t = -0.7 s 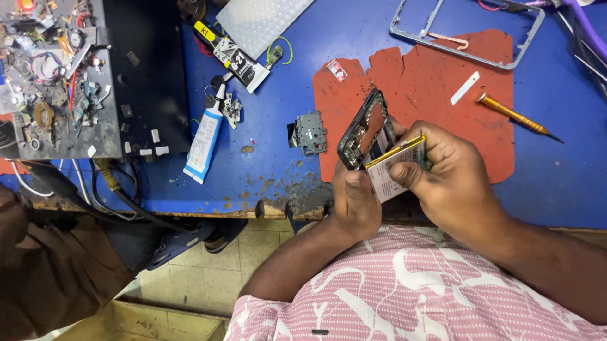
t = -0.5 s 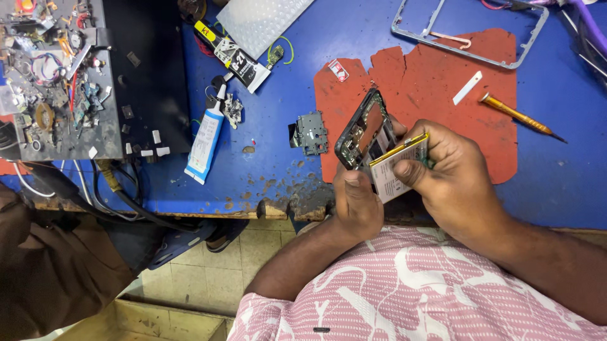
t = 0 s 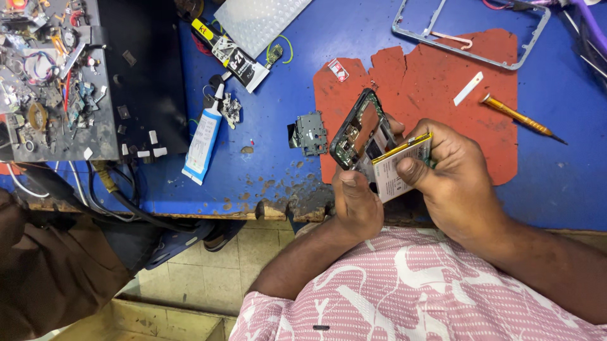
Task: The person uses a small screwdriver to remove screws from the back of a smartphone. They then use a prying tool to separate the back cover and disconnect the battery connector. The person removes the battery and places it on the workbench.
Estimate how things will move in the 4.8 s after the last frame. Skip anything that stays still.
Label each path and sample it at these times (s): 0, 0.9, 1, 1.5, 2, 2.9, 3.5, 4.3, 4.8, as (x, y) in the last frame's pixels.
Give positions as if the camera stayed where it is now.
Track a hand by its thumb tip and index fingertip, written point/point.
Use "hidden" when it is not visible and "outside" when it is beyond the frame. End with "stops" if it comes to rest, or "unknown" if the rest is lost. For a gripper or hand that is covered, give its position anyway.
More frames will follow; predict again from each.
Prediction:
silver battery with yellow edge: (402, 167) (415, 162) (414, 161) (416, 149) (429, 145) (427, 153) (438, 152) (429, 141) (424, 148)
left hand: (345, 181)/(374, 115) (327, 176)/(372, 120) (330, 171)/(386, 127) (342, 163)/(383, 160) (339, 160)/(375, 143) (338, 147)/(381, 137) (339, 152)/(388, 129) (344, 157)/(371, 135) (357, 162)/(376, 110)
right hand: (399, 159)/(406, 166) (413, 156)/(419, 156) (410, 159)/(416, 154) (407, 145)/(423, 143) (420, 135)/(423, 131) (424, 156)/(422, 128) (415, 160)/(426, 130) (413, 156)/(452, 86) (429, 163)/(399, 150)

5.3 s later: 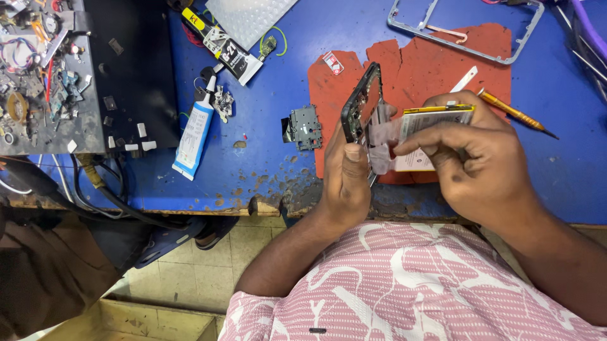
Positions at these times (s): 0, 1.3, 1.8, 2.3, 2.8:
opened black smartphone: (364, 123) (370, 123) (369, 128) (377, 130) (375, 133)
silver battery with yellow edge: (432, 137) (429, 145) (442, 149) (445, 149) (451, 151)
left hand: (349, 147)/(372, 88) (355, 150)/(377, 99) (343, 143)/(392, 123) (353, 139)/(397, 129) (346, 149)/(392, 129)
right hand: (445, 154)/(405, 146) (392, 158)/(403, 120) (397, 161)/(410, 140) (403, 165)/(412, 145) (405, 163)/(416, 143)

